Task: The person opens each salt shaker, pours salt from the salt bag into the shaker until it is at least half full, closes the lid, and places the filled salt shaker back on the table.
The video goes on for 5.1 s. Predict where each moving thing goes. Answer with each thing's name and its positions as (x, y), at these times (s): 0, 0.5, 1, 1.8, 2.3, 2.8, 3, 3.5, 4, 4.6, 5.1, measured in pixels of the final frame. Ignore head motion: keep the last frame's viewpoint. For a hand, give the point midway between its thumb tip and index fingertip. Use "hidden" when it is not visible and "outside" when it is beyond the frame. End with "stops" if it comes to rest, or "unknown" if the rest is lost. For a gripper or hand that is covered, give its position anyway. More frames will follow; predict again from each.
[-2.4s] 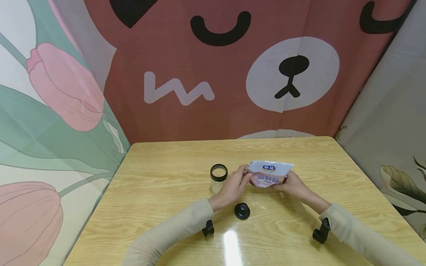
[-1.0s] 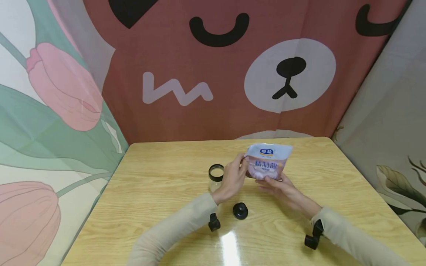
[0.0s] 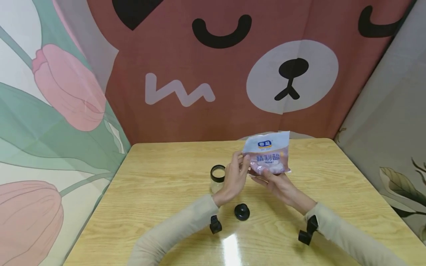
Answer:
pink and light blue salt bag: (267, 154) (267, 154) (267, 154) (266, 156) (264, 157) (262, 157) (259, 158) (256, 159) (252, 159) (247, 159) (244, 158)
left hand: (251, 156) (260, 166) (261, 168) (257, 164) (253, 168) (251, 166) (250, 169) (247, 175) (245, 176) stops
right hand: (264, 164) (267, 166) (265, 170) (264, 170) (261, 175) (258, 173) (258, 174) (258, 175) (256, 175) stops

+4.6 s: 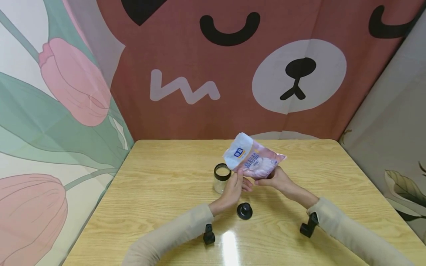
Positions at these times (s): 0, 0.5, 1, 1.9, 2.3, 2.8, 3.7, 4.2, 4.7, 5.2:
pink and light blue salt bag: (252, 158) (249, 157) (247, 157) (245, 156) stops

